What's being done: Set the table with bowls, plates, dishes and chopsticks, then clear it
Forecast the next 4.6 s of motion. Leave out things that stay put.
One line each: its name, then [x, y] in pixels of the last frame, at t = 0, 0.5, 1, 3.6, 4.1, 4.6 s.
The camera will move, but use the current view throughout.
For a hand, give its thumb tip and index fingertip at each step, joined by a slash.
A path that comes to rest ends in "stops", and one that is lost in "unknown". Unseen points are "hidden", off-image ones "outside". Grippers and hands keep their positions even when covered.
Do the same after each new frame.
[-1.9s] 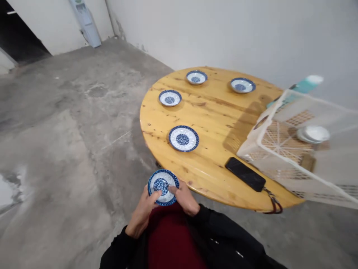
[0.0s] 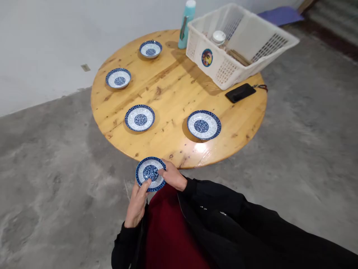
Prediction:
blue and white patterned bowl: [151, 173] [137, 140] [147, 115] [165, 60] [205, 110] [209, 119]
left hand: [149, 179]/[148, 175] [133, 137]/[134, 135] [141, 108]/[143, 108] [158, 56]/[163, 52] [197, 98]/[202, 99] [201, 109]/[208, 109]
right hand: [160, 172]/[153, 166] [144, 138]/[140, 133] [151, 114]/[151, 112] [172, 66]/[175, 66] [211, 117]/[214, 116] [213, 127]/[215, 127]

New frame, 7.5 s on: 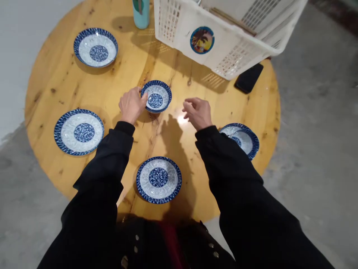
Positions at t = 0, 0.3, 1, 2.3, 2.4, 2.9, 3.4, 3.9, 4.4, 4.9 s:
blue and white patterned bowl: [156, 96] [160, 93] [175, 142] [164, 180] stops

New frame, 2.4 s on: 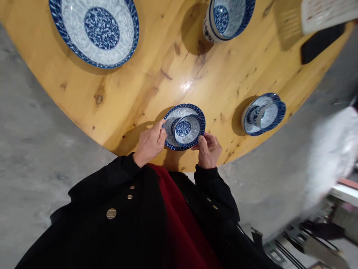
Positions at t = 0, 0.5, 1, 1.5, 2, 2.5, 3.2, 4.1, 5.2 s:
left hand: [164, 131]/[168, 123] [163, 125]/[171, 121] [133, 130]/[138, 122] [139, 205]/[143, 192] [130, 233]/[133, 215] outside/[2, 185] outside [23, 34]/[51, 44] outside
right hand: [200, 136]/[201, 135] [203, 136]/[202, 137] [201, 153]/[198, 150] [171, 198]/[169, 191] [154, 211]/[152, 203] [137, 179]/[138, 176] [180, 146]/[178, 150] [177, 138]/[178, 141] unknown

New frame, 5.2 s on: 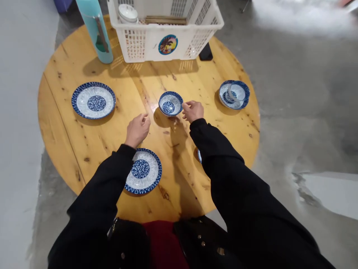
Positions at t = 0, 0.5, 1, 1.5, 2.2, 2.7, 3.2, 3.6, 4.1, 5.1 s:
blue and white patterned bowl: [171, 103] [172, 103] [173, 116] [146, 170] [147, 172] [146, 172] [142, 169] stops
left hand: [148, 120]/[150, 117] [163, 109]/[163, 99] [155, 125]/[160, 116] [130, 174]/[132, 177] [134, 171]/[138, 168] [133, 172]/[137, 170] [74, 210]/[84, 200] [110, 264]/[117, 246] [95, 266]/[105, 249] [11, 171]/[37, 162]

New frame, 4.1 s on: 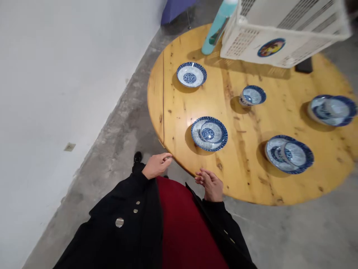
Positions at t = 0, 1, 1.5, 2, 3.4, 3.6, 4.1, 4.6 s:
blue and white patterned bowl: [252, 96] [252, 96] [252, 90] hidden [191, 67] [190, 66] [190, 66] [189, 63]
left hand: [170, 159]/[173, 158] [150, 80]/[153, 87] [177, 63]/[177, 71] [194, 48]/[194, 57] [191, 52]/[190, 58] [188, 53]/[189, 58] [189, 55]/[191, 58] [191, 52]/[192, 57]
right hand: [202, 170]/[201, 170] [226, 88]/[227, 91] [249, 87]/[248, 89] unknown

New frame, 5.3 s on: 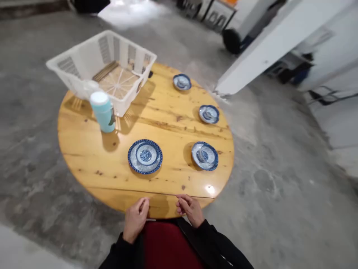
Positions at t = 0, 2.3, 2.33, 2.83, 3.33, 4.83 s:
left hand: [147, 200]/[151, 201] [284, 124]/[283, 127] [285, 122]/[283, 124] [268, 101]/[267, 103] [244, 75]/[243, 77] [178, 42]/[177, 45]
right hand: [178, 198]/[176, 199] [294, 136]/[283, 140] [294, 134]/[283, 137] [271, 103]/[261, 108] [250, 79]/[244, 86] [176, 43]/[173, 51]

